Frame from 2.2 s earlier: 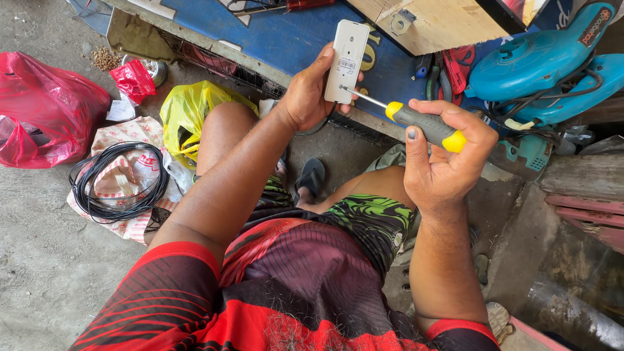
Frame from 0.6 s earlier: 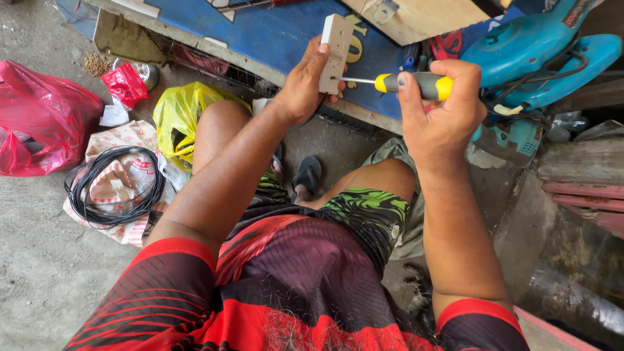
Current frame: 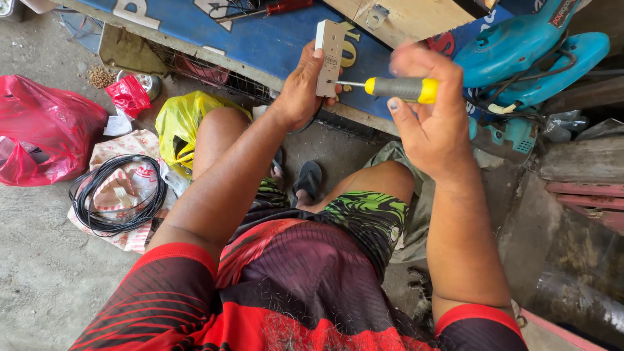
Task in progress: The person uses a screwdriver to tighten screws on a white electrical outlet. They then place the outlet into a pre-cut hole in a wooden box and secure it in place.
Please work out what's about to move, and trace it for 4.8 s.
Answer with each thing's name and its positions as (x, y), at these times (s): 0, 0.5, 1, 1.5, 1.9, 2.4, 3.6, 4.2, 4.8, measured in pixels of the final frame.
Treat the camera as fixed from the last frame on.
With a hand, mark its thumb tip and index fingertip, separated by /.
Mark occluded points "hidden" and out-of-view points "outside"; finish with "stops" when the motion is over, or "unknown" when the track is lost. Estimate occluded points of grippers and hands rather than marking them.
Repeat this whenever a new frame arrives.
white electrical outlet with black cord: (329, 59) (331, 59) (331, 57) (334, 61) (334, 61) (341, 66) hidden (314, 88) (308, 87)
yellow and gray screwdriver: (392, 88) (392, 83) (437, 78) (422, 66) (410, 53) (418, 49) (486, 259) (475, 107) (397, 76)
left hand: (318, 50)/(326, 38) (318, 50)/(329, 40) (312, 48)/(331, 42) (336, 90)/(333, 43) (339, 87)/(334, 44) (341, 94)/(343, 52) unknown
right hand: (393, 83)/(428, 63) (391, 87)/(417, 63) (437, 83)/(471, 60) (427, 69)/(460, 47) (414, 58)/(441, 34) (416, 50)/(442, 28) outside (505, 99)/(516, 97) (376, 112)/(383, 103)

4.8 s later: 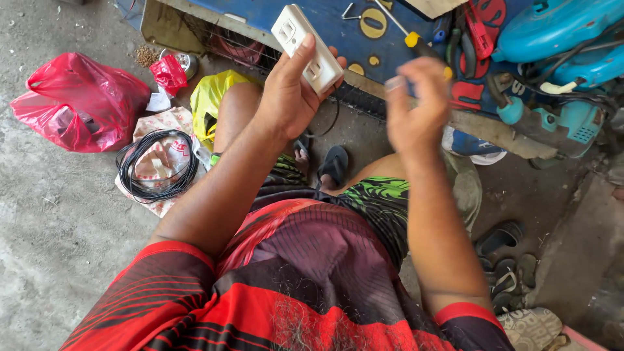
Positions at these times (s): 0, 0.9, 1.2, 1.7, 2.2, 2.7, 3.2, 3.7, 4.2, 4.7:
white electrical outlet with black cord: (307, 51) (326, 65) hidden outside outside outside outside stops
wooden box with red top and hinged door: (434, 6) (434, 6) (434, 6) (434, 6) (434, 6) (434, 6) (434, 6) (434, 6) outside outside
left hand: (302, 42)/(317, 43) (327, 100)/(328, 77) (270, 48)/(271, 20) (234, 2)/outside outside outside outside outside outside unknown
right hand: (391, 87)/(399, 76) (340, 128)/(329, 139) (345, 149)/(343, 156) (398, 161)/(396, 162) (377, 159)/(378, 154) (451, 87)/(448, 84) (414, 62)/(417, 55) (484, 3)/outside outside (309, 7)/outside

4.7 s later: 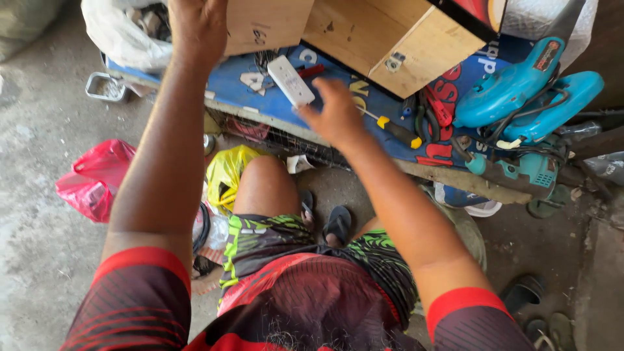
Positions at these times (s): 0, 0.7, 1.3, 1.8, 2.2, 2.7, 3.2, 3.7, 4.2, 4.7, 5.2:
white electrical outlet with black cord: (291, 81) (403, 111) (413, 138) (384, 137) (359, 74) (340, 46) (345, 18) (333, 15) (335, 61) (343, 70) (308, 151)
wooden box with red top and hinged door: (370, 42) (390, 38) (338, 61) (341, 42) (341, 42) (341, 42) (341, 42) (341, 42) (341, 42) (341, 42) (354, 28)
right hand: (301, 106)/(319, 80) (404, 127)/(396, 111) (416, 148)/(388, 145) (367, 170)/(344, 162) (343, 152)/(332, 144) (380, 222)/(375, 217) (316, 115)/(327, 80) (323, 103)/(323, 78) (325, 146)/(324, 102) (356, 143)/(364, 104) (347, 177)/(351, 151)

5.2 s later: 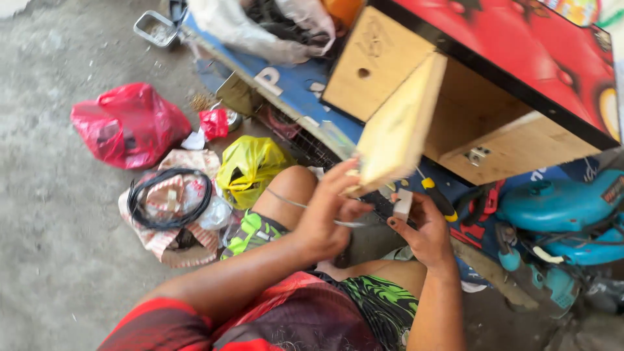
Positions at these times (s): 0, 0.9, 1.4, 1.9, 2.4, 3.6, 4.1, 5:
white electrical outlet with black cord: (402, 205) (407, 177) (415, 116) (420, 108) (413, 105) (435, 77) (439, 125) (448, 131)
wooden box with red top and hinged door: (473, 88) (443, 94) (443, 94) (443, 94) (443, 94) (479, 79) (471, 114) (461, 160)
left hand: (348, 201)/(351, 175) (292, 134)/(289, 120) (381, 132)/(397, 118) (390, 154)/(375, 128) (411, 162)/(404, 120) (428, 71)/(432, 64) (454, 121)/(438, 91) (462, 116)/(467, 113)
right hand: (389, 221)/(400, 195) (393, 187)/(411, 163) (413, 133)/(429, 108) (416, 129)/(429, 105) (412, 127)/(421, 106) (529, 120)/(595, 74) unknown

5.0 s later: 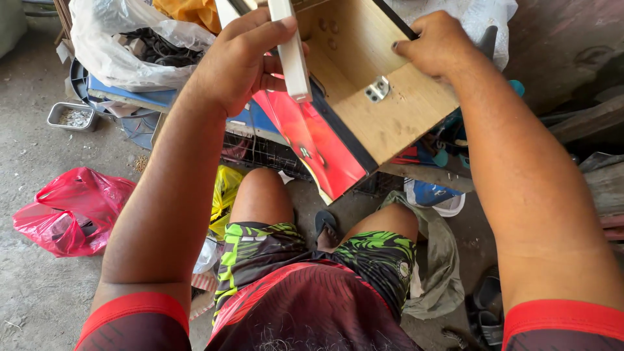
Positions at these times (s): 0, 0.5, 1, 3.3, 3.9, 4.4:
white electrical outlet with black cord: (291, 47) (314, 24) outside (333, 124) (318, 113) (321, 108)
wooden box with red top and hinged door: (351, 88) (268, 84) stops
left hand: (285, 27)/(300, 31) outside/(310, 5) (260, 140)/(264, 138) (326, 142)/(324, 69) (325, 122)/(317, 78) (293, 265)/(293, 226)
right hand: (397, 48)/(407, 43) (332, 52)/outside (365, 11)/outside (335, 120)/(332, 118) (325, 111)/(318, 98) (325, 109)/(328, 95)

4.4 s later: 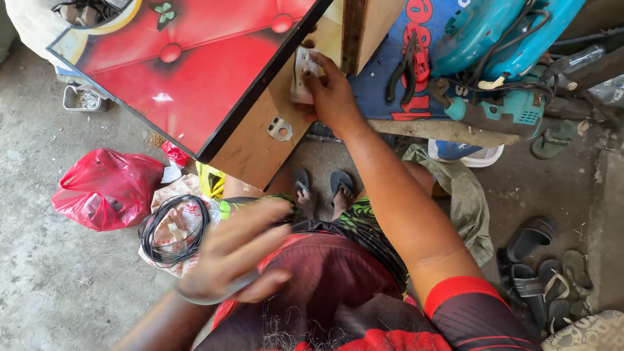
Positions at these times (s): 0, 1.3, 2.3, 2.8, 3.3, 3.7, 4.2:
white electrical outlet with black cord: (305, 75) (280, 56) (281, 60) (301, 30) (300, 34) (301, 32) (293, 27)
left hand: (279, 276)/(273, 235) (253, 206)/(213, 188) (268, 84)/(247, 42) (280, 51)/(280, 18) (282, 38)/(274, 23) (283, 34)/(271, 22) (286, 34)/(274, 14)
right hand: (309, 76)/(312, 57) (343, 97)/(345, 97) (292, 115)/(293, 105) (302, 101)/(300, 92) (305, 114)/(312, 119) (306, 113)/(312, 117) (313, 106)/(316, 109)

